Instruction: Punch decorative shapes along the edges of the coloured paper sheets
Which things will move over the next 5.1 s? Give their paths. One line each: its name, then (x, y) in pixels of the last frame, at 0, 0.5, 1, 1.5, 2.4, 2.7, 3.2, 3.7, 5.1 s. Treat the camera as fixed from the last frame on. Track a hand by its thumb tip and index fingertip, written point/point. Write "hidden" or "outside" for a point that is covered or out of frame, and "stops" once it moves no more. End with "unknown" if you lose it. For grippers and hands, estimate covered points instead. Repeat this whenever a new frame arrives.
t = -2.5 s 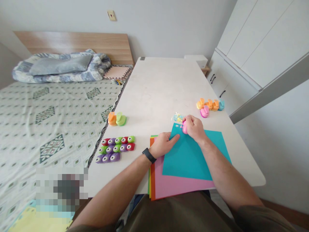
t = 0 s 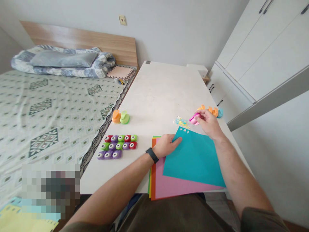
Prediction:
pink craft punch: (195, 119) (197, 122) (198, 124) (197, 127) (196, 123) (198, 120) (203, 120) hidden (212, 120)
teal paper sheet: (196, 157) (196, 157) (196, 160) (198, 163) (197, 162) (197, 162) (198, 162) (199, 162) (200, 166)
left hand: (182, 139)/(173, 145) (182, 139)/(172, 145) (183, 142)/(172, 147) (184, 146)/(174, 151) (183, 145)/(175, 150) (183, 145)/(174, 150) (183, 145)/(174, 150) (183, 145)/(174, 150) (186, 150)/(174, 153)
right hand: (195, 117)/(196, 113) (197, 119)/(198, 116) (197, 122)/(198, 118) (197, 125)/(196, 122) (195, 121)/(198, 122) (200, 115)/(201, 117) (207, 114)/(203, 118) unknown

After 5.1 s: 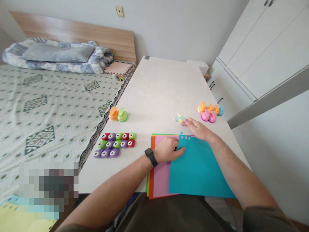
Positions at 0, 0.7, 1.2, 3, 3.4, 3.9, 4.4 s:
light green craft punch: (123, 115) (123, 115) (123, 115) (132, 101) (186, 114) (196, 119) (196, 119)
teal paper sheet: (200, 166) (199, 166) (196, 157) hidden (191, 159) stops
left hand: (185, 149)/(173, 151) (185, 148)/(173, 151) (182, 141)/(175, 147) unknown
right hand: (186, 120)/(182, 124) (187, 118)/(184, 123) (185, 130)/(186, 133) (131, 99)/(138, 99) (191, 110)/(187, 107) (202, 113)/(196, 113) (201, 115)/(196, 114)

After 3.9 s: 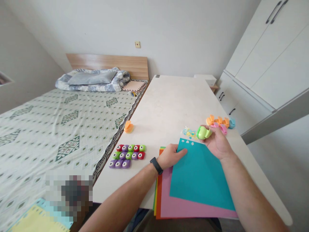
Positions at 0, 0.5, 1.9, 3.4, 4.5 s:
light green craft punch: (203, 133) (204, 133) (205, 133) (202, 136) (198, 143)
right hand: (209, 127)/(203, 127) (209, 128)/(204, 127) (208, 129)/(204, 128) (205, 131)/(201, 128) (199, 134)/(196, 139)

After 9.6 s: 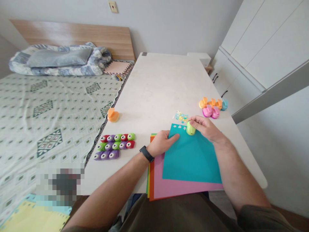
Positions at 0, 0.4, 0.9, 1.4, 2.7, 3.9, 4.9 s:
light green craft punch: (191, 128) (191, 128) (195, 119) (195, 114) (192, 115) (200, 115) (202, 117)
right hand: (190, 122)/(189, 124) (190, 121)/(189, 124) (200, 112)/(194, 116) (198, 113)/(198, 108) (197, 112)/(197, 111) (208, 106)/(197, 114) (210, 106)/(202, 113)

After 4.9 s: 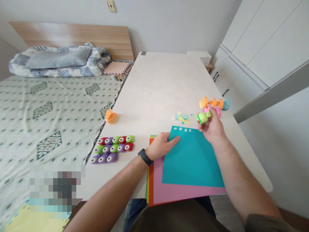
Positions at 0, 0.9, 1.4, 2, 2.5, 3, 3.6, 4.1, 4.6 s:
right hand: (211, 106)/(203, 113) (215, 107)/(209, 113) (215, 106)/(210, 113) (215, 106)/(209, 113) (214, 106)/(208, 113) stops

